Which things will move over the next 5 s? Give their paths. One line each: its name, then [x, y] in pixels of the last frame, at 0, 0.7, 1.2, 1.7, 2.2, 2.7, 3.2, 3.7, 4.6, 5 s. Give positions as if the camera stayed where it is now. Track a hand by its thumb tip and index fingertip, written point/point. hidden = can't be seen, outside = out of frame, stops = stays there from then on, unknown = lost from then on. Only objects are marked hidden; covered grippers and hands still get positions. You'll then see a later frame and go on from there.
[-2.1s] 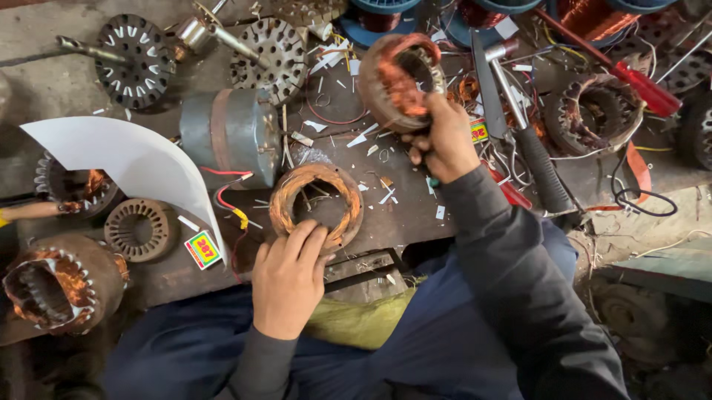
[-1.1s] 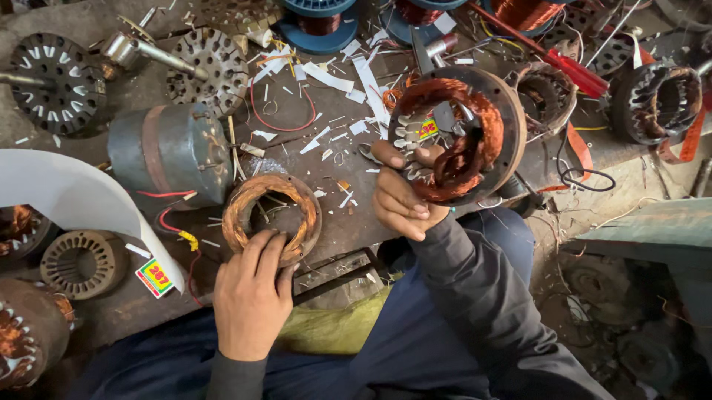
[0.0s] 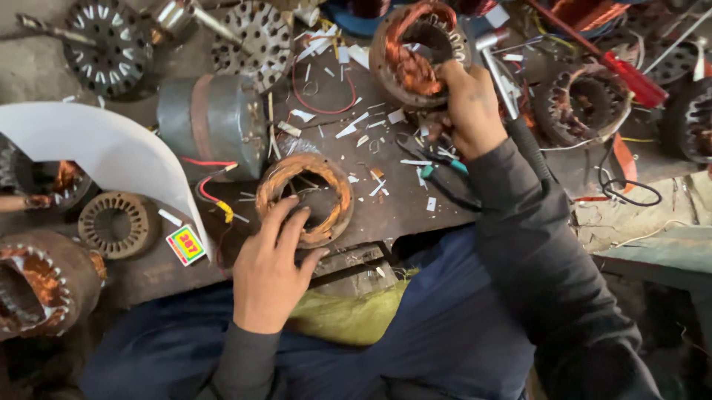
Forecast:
stator with reddish copper coils: [421, 56] [389, 73] [386, 94] [386, 94] [386, 94] [386, 94] [386, 94] [386, 94] hidden hidden
stator with tan tied windings: [305, 201] [326, 199] [343, 215] [351, 221] [346, 212] [348, 218] [356, 214] [343, 208] [346, 217] [342, 222]
teal and black cutting pliers: [439, 167] [439, 167] [439, 167] [439, 167] [439, 167] [439, 167] [439, 167] [439, 167] [462, 173] [427, 272]
left hand: [320, 251]/[304, 211] [314, 250]/[320, 227] [327, 254]/[329, 240] [315, 278]/[329, 255] [347, 230]/[348, 218] [305, 250]/[302, 245] [376, 265]/[322, 194] [367, 250]/[324, 219] [363, 258]/[346, 243] [349, 260]/[340, 257]
right hand: [442, 62]/[440, 72] [417, 60]/[413, 80] [401, 165]/[396, 158] [398, 176]/[371, 189] [391, 180]/[369, 192] [386, 178]/[366, 192] [381, 243]/[369, 233] [397, 201]/[392, 196] [482, 166]/[484, 148] [417, 293]/[419, 277]

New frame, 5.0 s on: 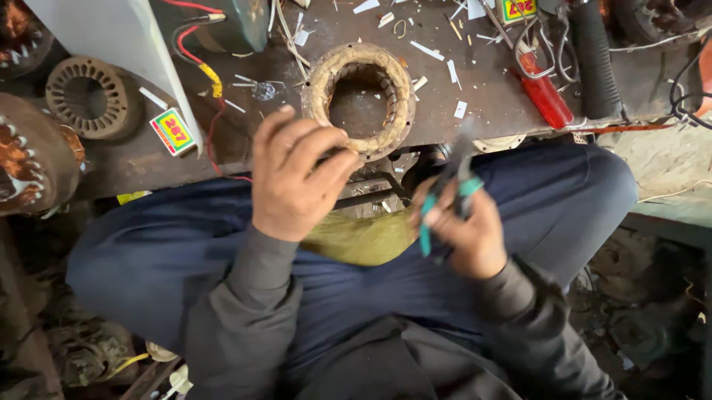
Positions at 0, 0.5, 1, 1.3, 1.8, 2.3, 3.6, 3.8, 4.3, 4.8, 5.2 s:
stator with tan tied windings: [358, 100] [358, 95] [353, 91] [357, 95] [355, 98] [357, 99] [361, 103] [361, 103] [352, 97] [361, 89] [366, 81]
teal and black cutting pliers: [448, 191] [388, 211] [384, 212] [381, 209] [376, 207] [383, 202] [373, 211] [364, 229] [444, 60] [426, 37] [426, 37]
left hand: [359, 161]/[350, 153] [353, 168]/[358, 145] [340, 160]/[345, 141] [342, 150]/[342, 131] [344, 153]/[344, 134] [350, 150]/[348, 128] [354, 139]/[356, 135] [342, 135]/[355, 124] [335, 152]/[311, 121] [323, 135]/[311, 117] [324, 132]/[315, 110]
right hand: [433, 214]/[437, 197] [385, 248]/[377, 221] [381, 248]/[371, 218] [378, 236]/[365, 214] [373, 229]/[363, 219] [369, 227]/[381, 211] [383, 225]/[390, 210] [388, 242]/[384, 226] [449, 96]/[467, 72] [425, 91]/[424, 69] [368, 149]/[368, 123]

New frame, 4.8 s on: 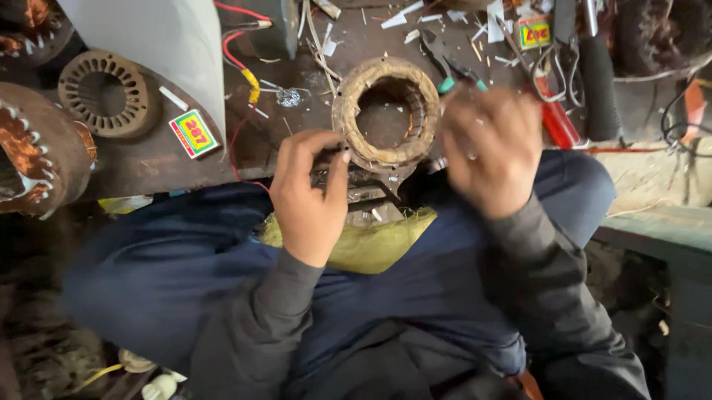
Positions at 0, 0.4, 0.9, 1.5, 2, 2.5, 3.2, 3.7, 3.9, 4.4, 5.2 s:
thin white binding string: hidden hidden hidden hidden hidden hidden [376, 159] [347, 146] [342, 166] hidden hidden
left hand: [342, 155]/[334, 137] [343, 152]/[338, 131] [343, 150]/[337, 130] [355, 151]/[346, 135] [359, 156]/[349, 142] [374, 160]/[363, 159] [369, 157]/[349, 151] [317, 179]/[292, 179] [296, 164]/[284, 164] [362, 155]/[359, 146] [361, 153]/[360, 146]
right hand: [445, 122]/[449, 102] [386, 172]/[390, 148] [405, 167]/[383, 144] [418, 112]/[424, 98] [399, 128]/[401, 116] [392, 140]/[380, 128] [398, 118]/[387, 83] [390, 130]/[380, 97] [370, 152]/[371, 137] [393, 120]/[390, 103] [389, 127]/[381, 112]

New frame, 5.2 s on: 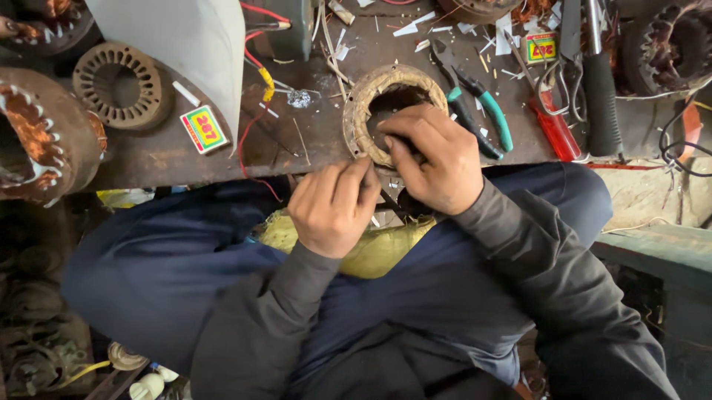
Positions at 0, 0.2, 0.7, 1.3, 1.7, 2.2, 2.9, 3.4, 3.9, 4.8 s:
thin white binding string: hidden hidden [371, 164] [368, 177] [371, 167] [383, 171] [386, 155] [380, 160] hidden hidden
left hand: [365, 163]/[365, 156] [365, 161]/[363, 165] [329, 166]/[324, 159] [369, 188]/[369, 175] [335, 162]/[306, 170] [373, 178]/[365, 173] [348, 156]/[343, 142] [289, 138]/[281, 136] [343, 158]/[340, 143] [353, 165]/[338, 134]
right hand: [393, 138]/[387, 124] [394, 141]/[386, 127] [401, 141]/[387, 124] [382, 180]/[372, 159] [385, 155]/[391, 144] [393, 165]/[377, 135] [391, 129]/[375, 90] [398, 131]/[377, 89] [380, 155]/[386, 141] [379, 141]/[363, 117]

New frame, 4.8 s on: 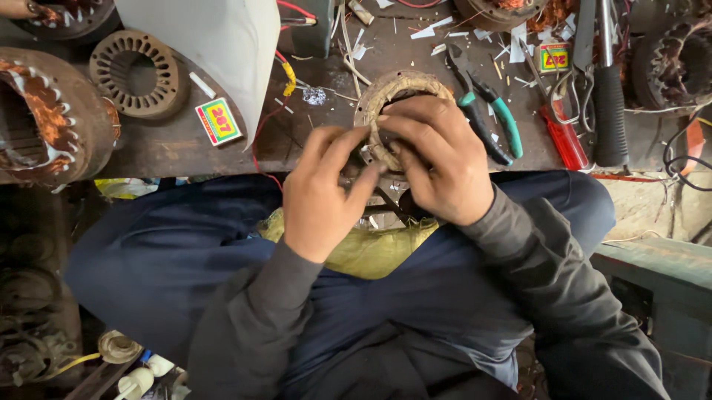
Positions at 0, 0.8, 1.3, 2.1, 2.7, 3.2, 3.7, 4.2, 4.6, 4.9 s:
stator with tan tied windings: [405, 123] [406, 129] [406, 129] [401, 127] [411, 111] stops
thin white binding string: hidden [390, 160] [407, 155] [397, 156] [389, 158] [387, 154] [389, 154] [315, 169] [327, 167] [327, 167]
left hand: [373, 165]/[362, 134] [320, 209]/[302, 218] [364, 167]/[356, 153] [362, 166]/[353, 154] [376, 173]/[369, 171] [383, 161]/[375, 169] [381, 164]/[369, 167] [178, 251]/[163, 240] [311, 223]/[287, 190] [380, 162]/[372, 149]
right hand: [400, 144]/[388, 118] [394, 146]/[395, 132] [498, 88]/[536, 47] [390, 184]/[371, 144] [432, 167]/[417, 102] [431, 169]/[420, 101] [432, 169]/[419, 103] [424, 169]/[413, 110] [396, 143]/[404, 136] [429, 119]/[431, 122]

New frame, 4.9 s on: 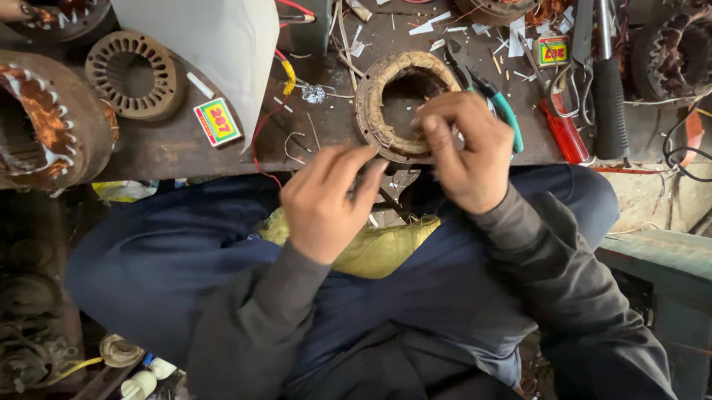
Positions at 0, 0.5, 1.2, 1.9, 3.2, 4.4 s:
stator with tan tied windings: [408, 108] [423, 109] [425, 109] [418, 111] [415, 104] [417, 105]
thin white binding string: [294, 150] [303, 147] [396, 164] hidden hidden hidden
left hand: [379, 161]/[371, 148] [394, 154]/[384, 150] [412, 190]/[413, 193] [363, 157]/[348, 141] [375, 154]/[377, 135] [349, 144]/[338, 137]
right hand: [427, 116]/[430, 119] [408, 137]/[410, 127] [424, 131]/[408, 112] [682, 25]/[655, 14] [399, 168]/[400, 131] [407, 162]/[407, 124]

